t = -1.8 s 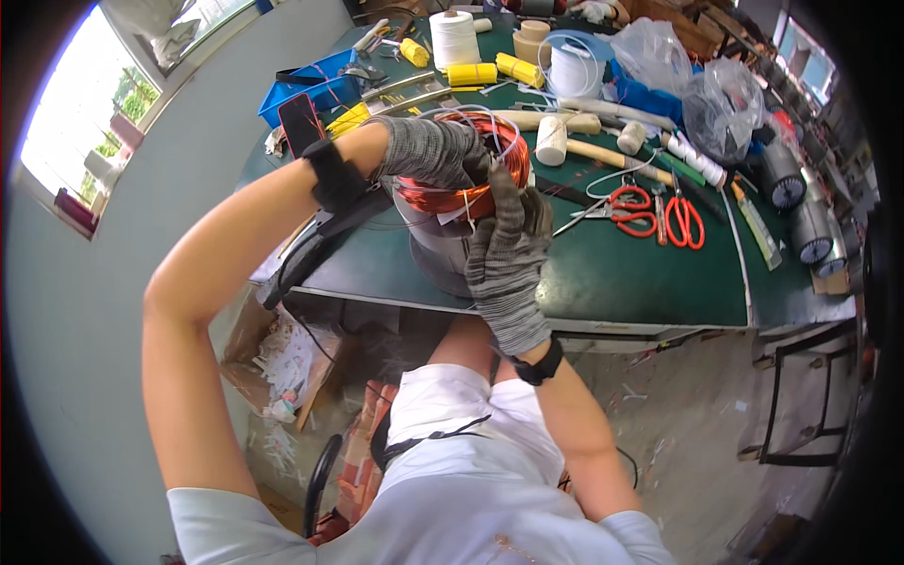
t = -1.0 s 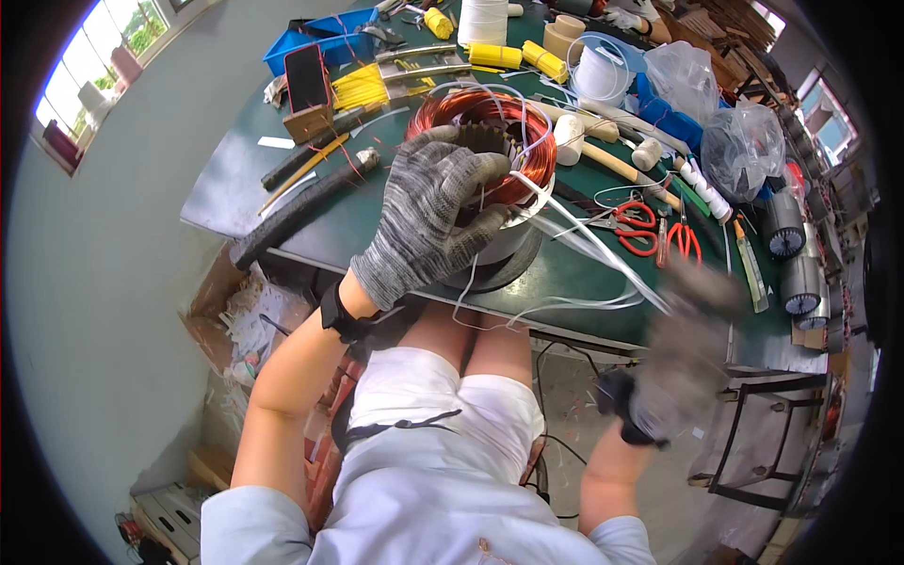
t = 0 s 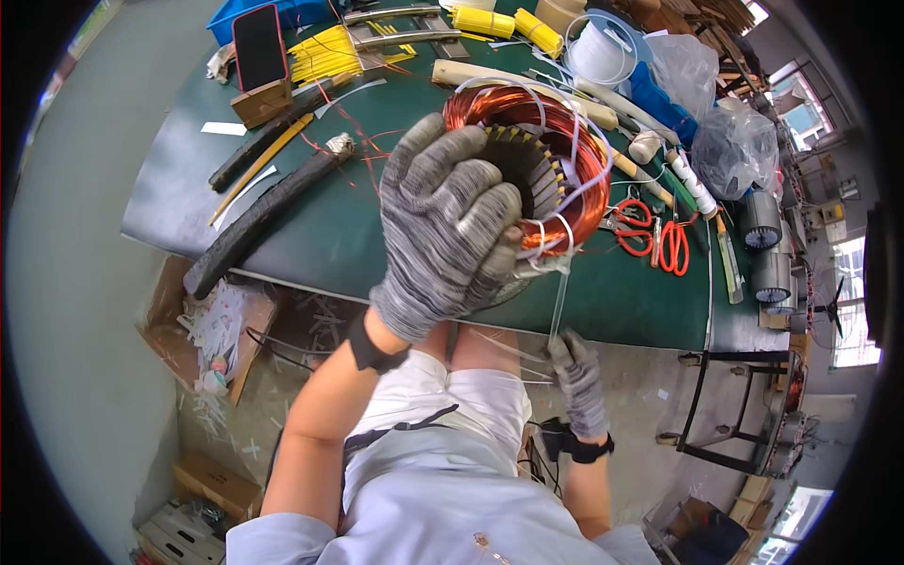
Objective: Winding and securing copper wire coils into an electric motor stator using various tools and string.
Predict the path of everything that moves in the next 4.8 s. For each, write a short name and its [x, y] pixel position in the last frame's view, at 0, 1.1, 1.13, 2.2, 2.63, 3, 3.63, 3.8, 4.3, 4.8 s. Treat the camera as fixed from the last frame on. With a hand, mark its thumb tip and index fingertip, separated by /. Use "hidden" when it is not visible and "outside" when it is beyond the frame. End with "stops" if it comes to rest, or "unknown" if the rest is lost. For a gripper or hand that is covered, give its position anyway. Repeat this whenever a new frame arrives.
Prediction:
motor stator with copper coils: [520, 177] [521, 170] [524, 172] [519, 200] [522, 192] [525, 202] [558, 239] [532, 219] [514, 216] [518, 200]
white binding string: [558, 311] [601, 273] [599, 281] [502, 300] [577, 342] [565, 356] [565, 356] [565, 356] [570, 255] [559, 300]
left hand: [515, 224]/[511, 200] [521, 237]/[516, 201] [525, 244]/[523, 204] [495, 228]/[500, 203] [492, 216]/[507, 192] [481, 217]/[497, 189] [494, 215]/[575, 94] [503, 221]/[567, 99] [503, 214]/[518, 170] [492, 219]/[526, 174]
right hand: [549, 368]/[552, 349] [639, 358]/[597, 349] [619, 352]/[595, 331] [581, 386]/[580, 377] [531, 287]/[549, 252] [582, 296]/[607, 259] [627, 194]/[660, 147] [632, 188]/[612, 162] [595, 290]/[594, 256] [616, 482]/[629, 474]

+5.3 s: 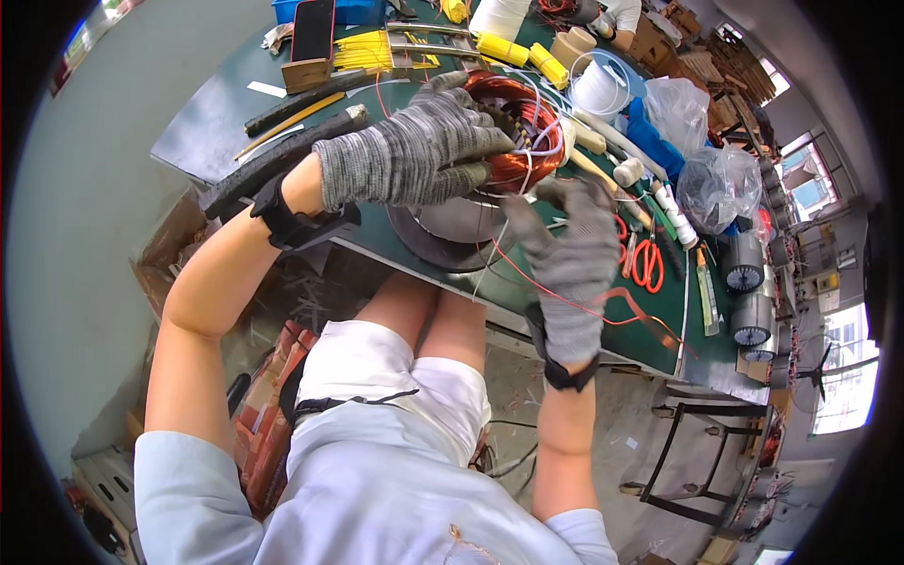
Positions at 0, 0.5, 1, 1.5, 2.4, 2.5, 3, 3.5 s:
motor stator with copper coils: [487, 158] [482, 156] [498, 144] [501, 157] [489, 144] [489, 144] [490, 145] [500, 154]
white binding string: [497, 247] [469, 268] [465, 241] [451, 277] [491, 250] [488, 255] [488, 259] [460, 257]
left hand: [476, 170]/[504, 144] [473, 171]/[518, 140] [486, 172]/[496, 159] [480, 174]/[513, 137] [486, 215]/[495, 196] [484, 218]/[492, 198] [482, 227]/[492, 213] [489, 190]/[501, 153]
right hand: [529, 202]/[550, 195] [558, 163]/[522, 147] [539, 221]/[519, 230] [532, 225]/[514, 223] [575, 227]/[552, 238] [569, 230]/[546, 242] [491, 258]/[481, 245] [487, 243]/[490, 228]

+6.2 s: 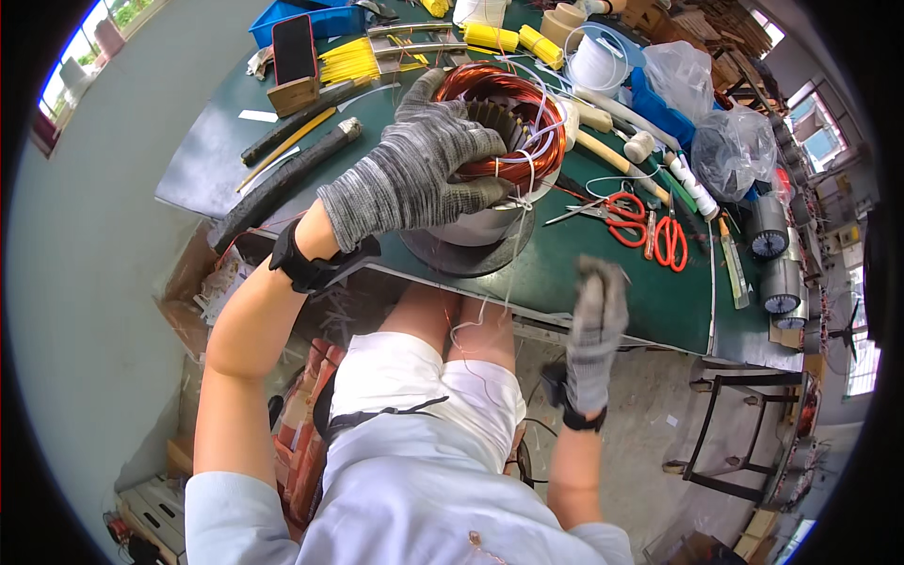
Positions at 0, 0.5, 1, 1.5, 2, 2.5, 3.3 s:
motor stator with copper coils: [492, 158] [489, 157] [495, 139] [490, 146] [491, 137] [492, 151] [499, 170]
white binding string: [506, 282] [551, 319] [552, 272] [590, 195] [563, 202] [493, 241] [475, 307]
left hand: [495, 191]/[500, 152] [481, 192]/[492, 151] [516, 211]/[512, 167] [518, 196]/[519, 188] [488, 214]/[501, 162] [472, 201]/[485, 166] [456, 166]/[468, 144]
right hand: [585, 283]/[593, 262] [614, 509]/[616, 501] [562, 377]/[553, 350] [603, 201]/[605, 193] [586, 260]/[565, 248] [476, 257]/[477, 240] [552, 428]/[557, 407]

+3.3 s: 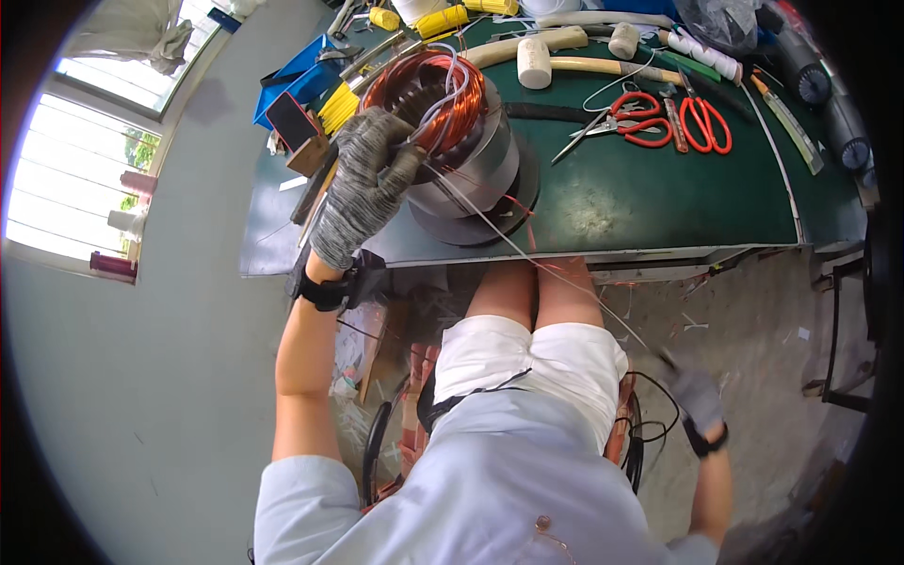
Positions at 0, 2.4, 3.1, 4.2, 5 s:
motor stator with copper coils: [449, 138] [431, 139] [428, 138] [445, 142] [435, 137]
white binding string: [544, 268] [536, 208] [423, 174] [485, 169] [657, 212]
left hand: [409, 156]/[410, 134] [422, 164]/[419, 132] [419, 158]/[414, 132] [441, 131]/[427, 117] [377, 132]/[384, 105]
right hand: [656, 374]/[657, 349] [684, 229]/[685, 200] [465, 135]/[444, 146] [547, 224]/[534, 206] [824, 366]/[809, 368]

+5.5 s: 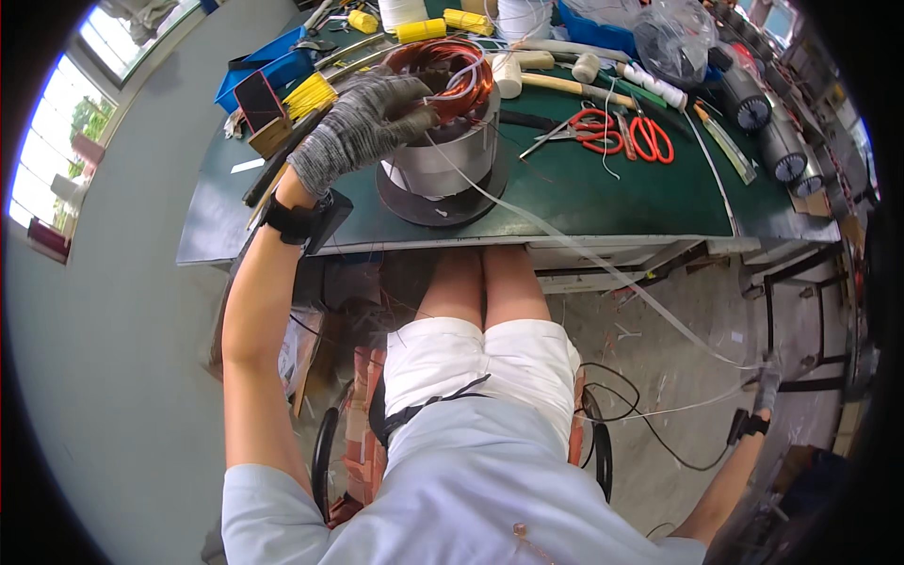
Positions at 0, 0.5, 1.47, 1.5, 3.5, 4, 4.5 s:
motor stator with copper coils: [441, 124] [446, 122] [444, 109] [433, 112] [432, 101] [430, 108] [446, 117]
white binding string: [593, 261] [517, 176] [484, 188] [464, 189] [475, 136] [454, 210] [521, 265]
left hand: [420, 128]/[422, 100] [429, 132]/[428, 105] [433, 138]/[454, 95] [427, 138]/[444, 87] [435, 138]/[431, 106] [438, 146]/[437, 102] [438, 124]/[430, 110]
right hand: [773, 357]/[769, 353] [526, 143]/[526, 101] [503, 147]/[515, 79] [506, 146]/[511, 79] [480, 51]/[464, 47] [486, 153]/[473, 144] [646, 392]/[648, 379]

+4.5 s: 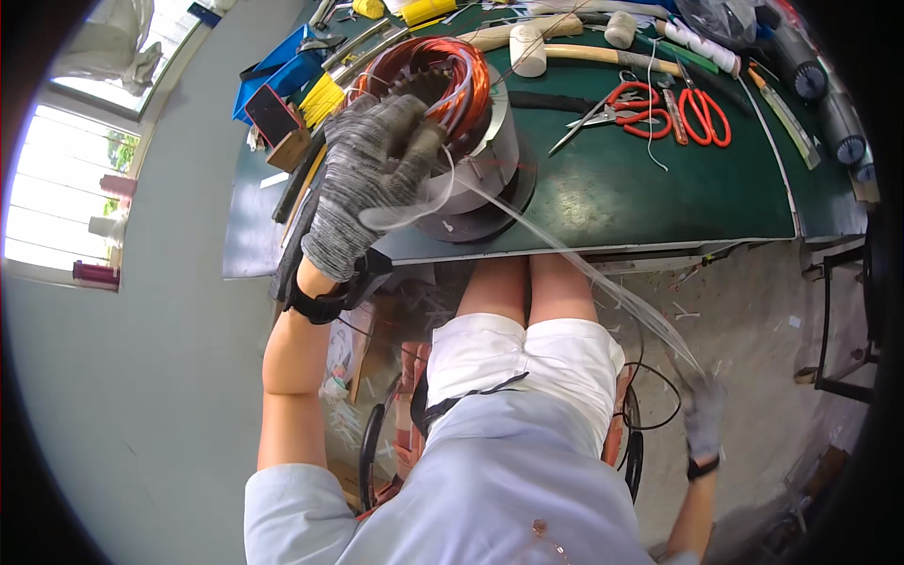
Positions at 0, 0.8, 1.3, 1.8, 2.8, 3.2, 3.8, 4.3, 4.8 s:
white binding string: [565, 254] [440, 237] [461, 205] [435, 191] [475, 141] [645, 212] [452, 213] [448, 178] [434, 181]
left hand: [435, 142]/[425, 124] [411, 144]/[411, 119] [415, 144]/[420, 115] [426, 149]/[443, 104] [428, 141]/[432, 113] [432, 152]/[439, 116] [448, 151]/[456, 113] [433, 165]/[442, 141] [474, 239]/[479, 215]
right hand: [685, 401]/[689, 388] [503, 223]/[497, 176] [498, 153]/[486, 121] [475, 146]/[456, 98] [569, 159]/[532, 152] [777, 352]/[781, 333] [530, 148]/[502, 136] [497, 153]/[490, 167] [496, 178]/[479, 177]

